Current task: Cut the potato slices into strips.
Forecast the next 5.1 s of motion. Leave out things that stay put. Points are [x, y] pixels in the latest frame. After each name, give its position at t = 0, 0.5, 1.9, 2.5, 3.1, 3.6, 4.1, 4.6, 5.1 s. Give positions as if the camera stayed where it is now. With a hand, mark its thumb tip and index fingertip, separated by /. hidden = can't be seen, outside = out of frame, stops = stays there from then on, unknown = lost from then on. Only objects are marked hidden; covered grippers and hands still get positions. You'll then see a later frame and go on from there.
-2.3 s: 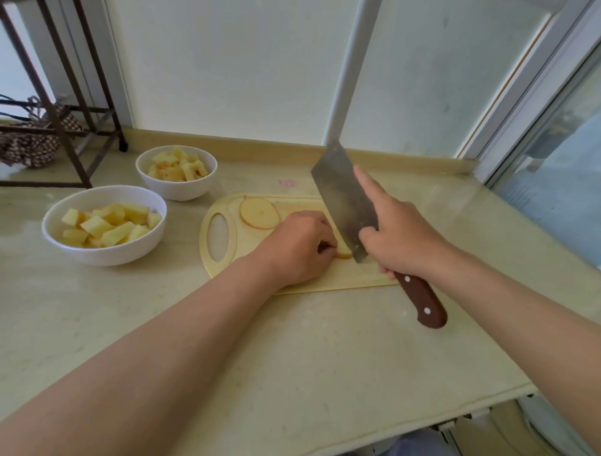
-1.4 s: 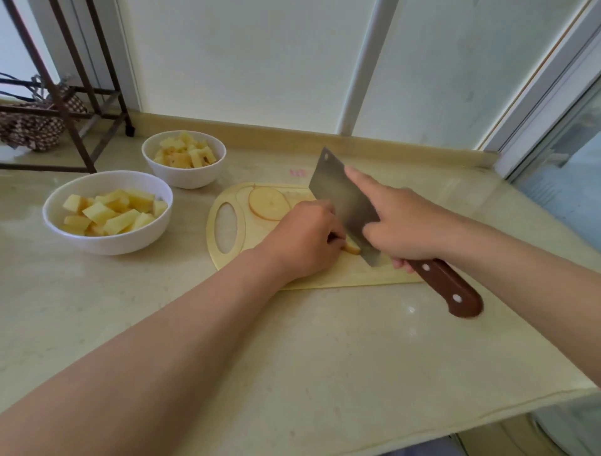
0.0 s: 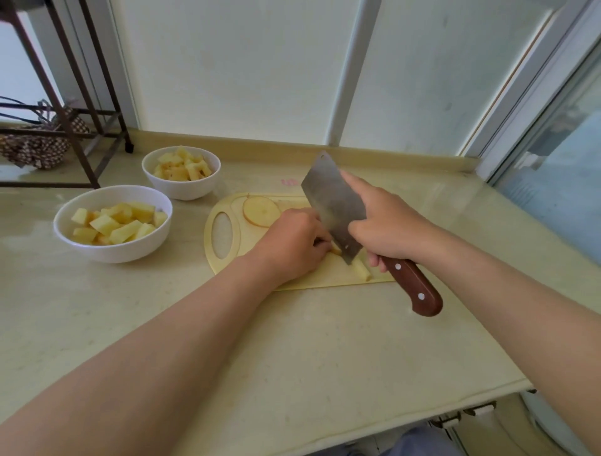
cleaver with brown handle: [344, 212] [374, 214] [390, 202] [390, 203] [396, 202] [394, 201] [391, 203] [389, 235] [378, 234]
potato slice cut into strips: [335, 249] [338, 246] [338, 245] [342, 246] [327, 239] [325, 246] [335, 248] [339, 241] [338, 242]
left hand: [325, 244]/[329, 249] [323, 235]/[327, 237] [321, 213]/[319, 207] [339, 255]/[364, 239] [333, 229]/[338, 224] [317, 251]/[348, 239] [341, 256]/[323, 239] [349, 245]/[327, 231] [334, 251]/[327, 241]
right hand: [363, 226]/[343, 161] [383, 224]/[372, 190] [391, 218]/[391, 194] [391, 217]/[386, 192] [397, 215]/[401, 190] [393, 215]/[392, 191] [391, 216]/[388, 191] [411, 242]/[385, 179] [399, 247]/[370, 181]

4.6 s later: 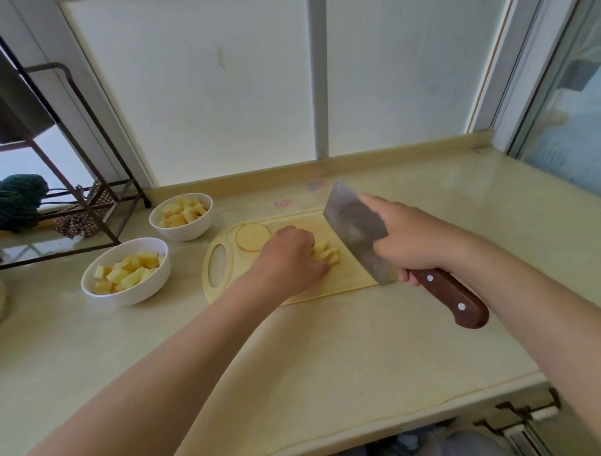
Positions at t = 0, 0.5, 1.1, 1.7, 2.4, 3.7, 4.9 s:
cleaver with brown handle: [366, 239] [351, 240] [351, 238] [334, 249] [323, 238] [316, 241] [298, 237]
potato slice cut into strips: [322, 253] [321, 254] [323, 255] [322, 258] [315, 258] [304, 261] [306, 263]
left hand: [329, 256]/[311, 245] [315, 264]/[311, 254] [323, 263]/[321, 252] [317, 261]/[320, 258] [308, 263]/[309, 262] [285, 258]/[290, 250] [299, 264]/[297, 261]
right hand: [386, 243]/[354, 186] [373, 251]/[335, 192] [373, 256]/[341, 190] [359, 260]/[314, 204] [348, 256]/[311, 191] [336, 259]/[303, 193] [314, 246]/[283, 193]

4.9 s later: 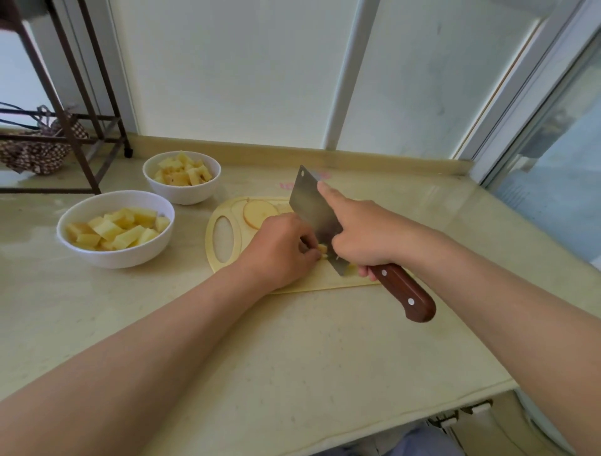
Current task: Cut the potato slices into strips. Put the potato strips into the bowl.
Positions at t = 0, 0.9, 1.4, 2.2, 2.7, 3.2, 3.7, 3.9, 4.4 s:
cleaver with brown handle: [325, 223] [378, 214] [394, 252] [376, 263] [338, 195] [157, 212] [258, 185] [301, 192] [356, 232]
potato slice cut into strips: [323, 251] [335, 245] [346, 247] hidden hidden [114, 241] [151, 227] [141, 225] [112, 219]
round potato slice: [259, 213] [259, 213] [259, 213] [259, 213] [259, 213] [259, 213] [259, 213] [259, 213] [272, 217]
left hand: [316, 251]/[314, 248] [320, 252]/[319, 237] [361, 255]/[340, 224] [377, 221]/[367, 230] [331, 137]/[323, 160] [135, 169]/[131, 199] [130, 179]/[149, 195] [179, 187]/[184, 172] [286, 224]/[272, 185]
right hand: [343, 236]/[315, 175] [394, 231]/[383, 182] [415, 264]/[404, 225] [387, 256]/[375, 221] [350, 187]/[342, 161] [184, 204]/[160, 187] [282, 188]/[267, 148] [324, 198]/[312, 161] [374, 237]/[364, 205]

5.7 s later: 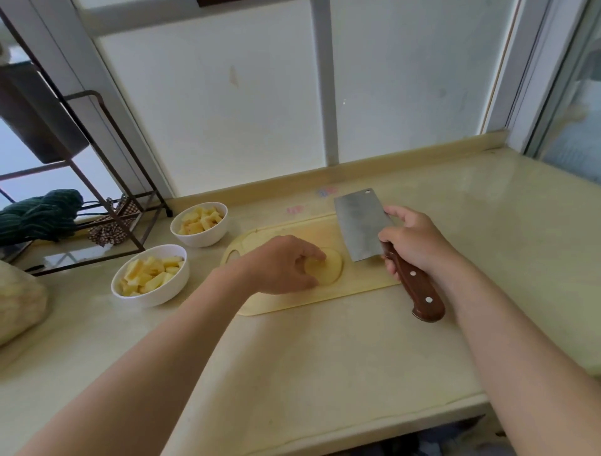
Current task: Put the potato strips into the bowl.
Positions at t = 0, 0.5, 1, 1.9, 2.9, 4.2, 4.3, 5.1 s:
cleaver with brown handle: [368, 232] [362, 238] [361, 238] [335, 221] [318, 218] [313, 232] [319, 238] [317, 243]
round potato slice: [323, 266] [335, 257] [339, 257] [332, 258] [328, 261] [321, 263] stops
left hand: [315, 279]/[324, 255] [342, 265]/[324, 267] [336, 267]/[337, 265] [326, 268]/[322, 274] [322, 268]/[319, 274] [315, 264]/[314, 267] [317, 261]/[311, 267] [314, 257]/[318, 262]
right hand: [386, 239]/[376, 208] [380, 237]/[360, 213] [383, 247]/[347, 191] [353, 235]/[326, 178] [337, 232]/[311, 177] [334, 242]/[301, 189] [340, 247]/[307, 191] [339, 248]/[301, 197]

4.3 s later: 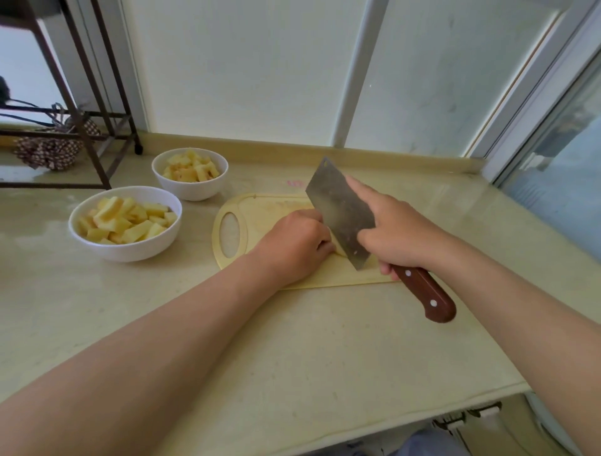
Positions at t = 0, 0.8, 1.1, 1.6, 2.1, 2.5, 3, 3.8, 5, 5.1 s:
cleaver with brown handle: [346, 219] [342, 225] [334, 213] [354, 199] [381, 197] [400, 226] [407, 236] [382, 233] [340, 213] [347, 210]
round potato slice: [338, 247] [332, 249] [331, 247] [336, 230] [336, 230] [339, 235] [345, 241] [338, 242] [334, 244] [333, 243]
left hand: [331, 244]/[322, 248] [328, 239]/[329, 245] [331, 241]/[332, 244] [294, 185]/[311, 196] [308, 196]/[316, 194] [327, 242]/[353, 214] [337, 245]/[334, 235] [336, 246]/[335, 217] [330, 252]/[334, 233] [327, 251]/[332, 230]
right hand: [367, 234]/[343, 166] [367, 234]/[334, 171] [357, 222]/[333, 162] [364, 216]/[354, 179] [388, 213]/[385, 174] [421, 237]/[399, 181] [436, 249]/[403, 188] [405, 246]/[372, 185] [361, 228]/[337, 163] [366, 227]/[347, 161]

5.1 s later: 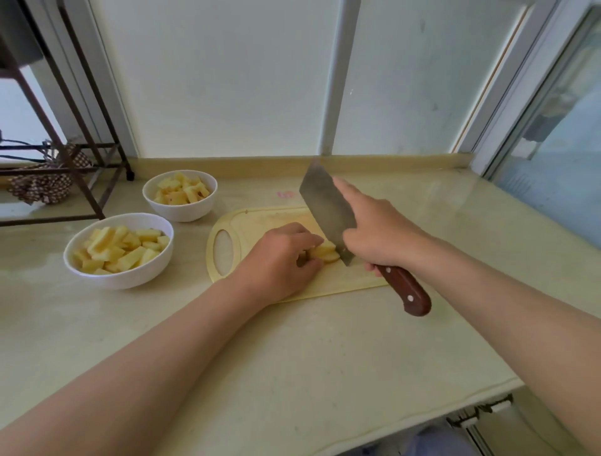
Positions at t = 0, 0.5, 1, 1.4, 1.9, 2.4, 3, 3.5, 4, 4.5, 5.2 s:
cleaver with brown handle: [335, 218] [351, 238] [326, 233] [345, 227] [344, 238] [321, 244] [362, 230] [346, 225] [389, 234] [375, 262] [366, 277]
round potato slice: [324, 252] [322, 253] [319, 253] [319, 255] [317, 256] [313, 258] [313, 250] [316, 249] [316, 249] [343, 250] hidden
left hand: [319, 260]/[323, 239] [316, 254]/[316, 244] [313, 257]/[311, 249] [307, 252]/[311, 245] [309, 253]/[311, 248] [302, 251]/[308, 245] [296, 247]/[306, 239] [324, 207]/[286, 195] [301, 225]/[281, 217] [332, 233]/[316, 233] [351, 234]/[348, 247]
right hand: [355, 234]/[331, 170] [373, 257]/[345, 186] [347, 247]/[315, 183] [361, 246]/[349, 174] [363, 257]/[338, 184] [342, 254]/[302, 193] [381, 247]/[361, 192] [358, 249]/[349, 168] [407, 253]/[390, 190] [386, 256]/[389, 248] [378, 265]/[361, 251]

